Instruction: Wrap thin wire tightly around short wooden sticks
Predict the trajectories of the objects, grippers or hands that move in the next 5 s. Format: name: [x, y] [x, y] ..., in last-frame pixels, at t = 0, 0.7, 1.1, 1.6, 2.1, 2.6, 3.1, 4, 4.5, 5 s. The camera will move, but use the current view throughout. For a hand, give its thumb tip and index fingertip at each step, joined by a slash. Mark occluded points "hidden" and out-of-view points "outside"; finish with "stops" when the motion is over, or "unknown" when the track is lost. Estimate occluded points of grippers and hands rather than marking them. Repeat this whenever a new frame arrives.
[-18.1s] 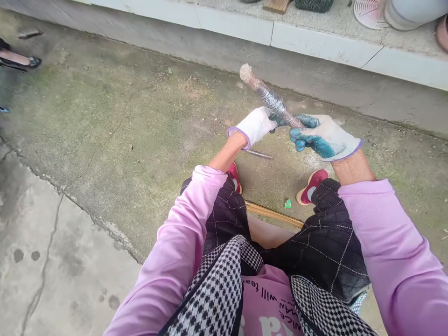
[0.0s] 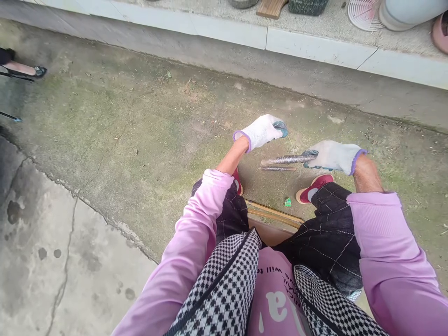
thick wooden stick wrapped with wire: [288, 160] [302, 114] [298, 129] [294, 137] [290, 148] [297, 122] [294, 122] [293, 113] [289, 113] [284, 116]
left hand: [281, 136]/[280, 138] [290, 144]/[290, 147] [287, 147]/[284, 147] [281, 139]/[280, 143] [286, 136]/[291, 138] [293, 140]/[292, 143] [297, 137]/[295, 141] [307, 127]/[300, 133] [305, 119]/[298, 127] [306, 120]/[298, 125]
right hand: [300, 168]/[305, 166] [306, 137]/[310, 134] [306, 142]/[309, 142] unknown

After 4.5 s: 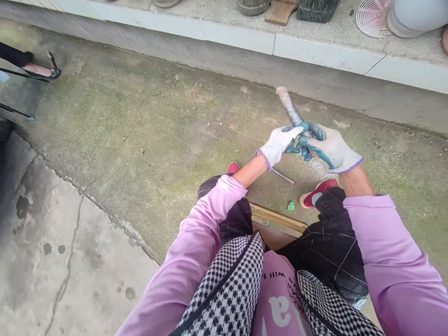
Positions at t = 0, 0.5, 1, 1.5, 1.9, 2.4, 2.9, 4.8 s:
thick wooden stick wrapped with wire: [295, 117] [290, 120] [294, 121] [301, 113] [308, 112] [306, 146] [307, 142] [311, 143]
left hand: [311, 123]/[304, 130] [312, 124]/[304, 129] [319, 124]/[306, 128] [326, 119]/[311, 128] [306, 129]/[308, 129] [293, 146]/[294, 152] [296, 143]/[299, 147] unknown
right hand: [290, 142]/[298, 136] [294, 143]/[294, 130] [293, 142]/[294, 130] [308, 135]/[306, 137] [300, 134]/[307, 121] [316, 155]/[312, 152] [319, 158]/[313, 149] [323, 161]/[317, 151]

